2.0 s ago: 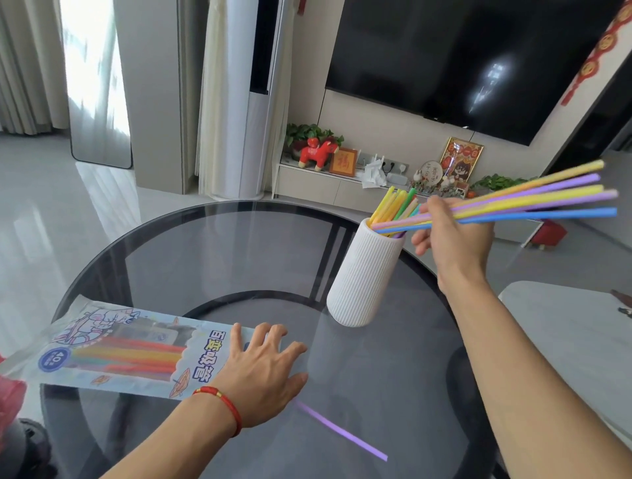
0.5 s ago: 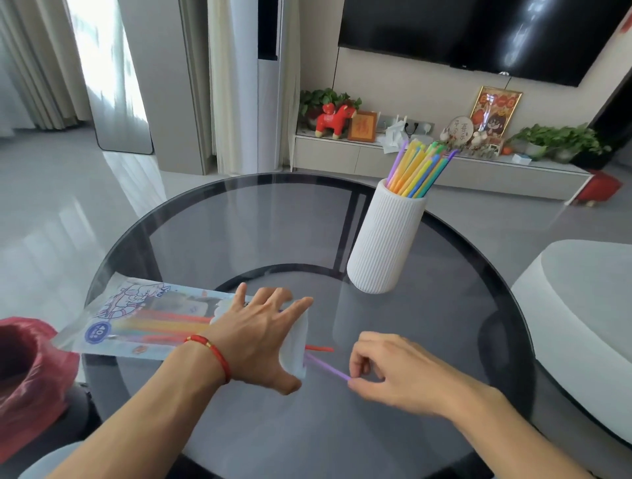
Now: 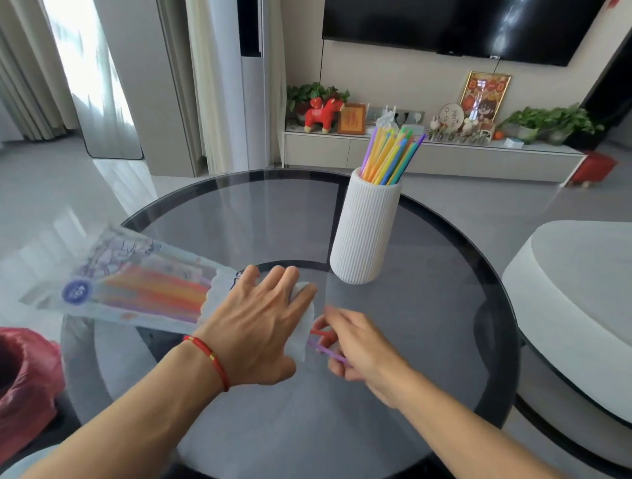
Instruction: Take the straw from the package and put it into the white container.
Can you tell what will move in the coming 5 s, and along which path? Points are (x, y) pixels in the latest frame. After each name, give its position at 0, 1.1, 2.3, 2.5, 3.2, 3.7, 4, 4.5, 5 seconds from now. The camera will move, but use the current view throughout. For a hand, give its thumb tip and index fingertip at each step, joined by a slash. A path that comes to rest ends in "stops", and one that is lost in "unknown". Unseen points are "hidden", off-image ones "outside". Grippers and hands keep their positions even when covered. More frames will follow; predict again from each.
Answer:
light blue plastic straw package: (173, 291) (153, 327) (159, 330) (138, 335) (141, 335) (147, 335) (144, 337) (142, 319) (142, 319)
single purple straw: (330, 353) (323, 320) hidden hidden hidden hidden hidden hidden hidden
bunch of orange, yellow and purple straws: (158, 291) (308, 313) (373, 298) (412, 279) (412, 243) (471, 172) (419, 237) (518, 100) (418, 115)
left hand: (287, 355)/(298, 294) (286, 362)/(292, 287) (304, 326)/(294, 315) (293, 330)/(286, 311) (300, 330)/(296, 310) (305, 315)/(308, 294) (308, 316)/(311, 295) (389, 188)/(350, 139) (408, 192)/(372, 176)
right hand: (327, 306)/(319, 332) (338, 306)/(334, 303) (321, 292)/(316, 303) (371, 274)/(365, 284) (376, 266)/(376, 278) (405, 202)/(400, 214) (378, 267)/(378, 277) (429, 130)/(417, 142) (372, 130)/(384, 148)

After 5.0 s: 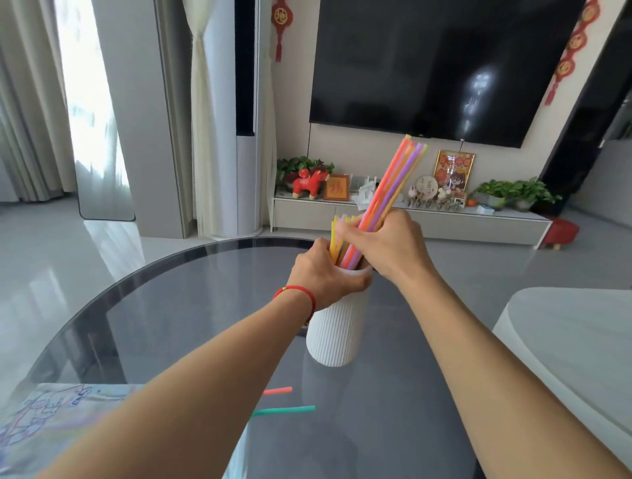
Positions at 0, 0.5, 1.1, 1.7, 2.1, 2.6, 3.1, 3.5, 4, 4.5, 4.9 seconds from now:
light blue plastic straw package: (89, 415) (89, 415) (89, 415) (89, 415) (109, 435) (166, 309) (167, 294) (142, 383) (105, 413) stops
bunch of orange, yellow and purple straws: (379, 207) (346, 242) (341, 243) hidden hidden hidden hidden hidden hidden hidden hidden
bunch of teal, red and purple straws: (272, 402) (272, 402) (272, 402) (272, 402) (140, 408) (187, 337) (183, 331) (286, 352) (368, 343) (366, 339) (364, 339)
left hand: (374, 274)/(343, 257) (372, 281)/(340, 258) (372, 282)/(340, 257) (242, 476)/(255, 355) (234, 461)/(255, 376) (262, 379)/(294, 355) (255, 354)/(289, 329) (209, 418)/(265, 326) (325, 375)/(311, 380) (341, 392)/(337, 393) (300, 369)/(317, 333)
right hand: (339, 220)/(351, 234) (345, 225)/(341, 203) (338, 230)/(342, 208) (308, 407)/(305, 377) (268, 416)/(273, 420) (287, 370)/(260, 395) (279, 386)/(271, 382) (344, 353)/(344, 347) (367, 344)/(364, 332) (331, 340)/(332, 368) (341, 337)/(365, 369)

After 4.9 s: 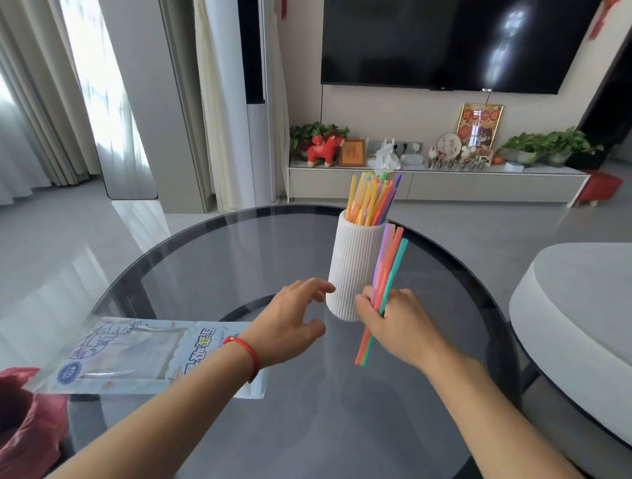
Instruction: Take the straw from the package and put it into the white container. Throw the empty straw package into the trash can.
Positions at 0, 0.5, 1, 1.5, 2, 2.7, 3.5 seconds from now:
light blue plastic straw package: (158, 356) (158, 356) (158, 356) (158, 356) (158, 356) (158, 356) outside
bunch of teal, red and purple straws: (381, 294) (527, 207) (406, 161) (391, 188) (378, 204) hidden hidden
left hand: (320, 320)/(335, 287) (391, 251)/(356, 205) (388, 250)/(362, 223) (388, 251)/(362, 221) (386, 253)/(361, 224) (270, 322)/(271, 297) outside
right hand: (358, 290)/(382, 319) (474, 195)/(452, 224) (381, 167)/(388, 200) (379, 155)/(395, 157) (383, 170)/(379, 150) (292, 311)/(285, 306) outside

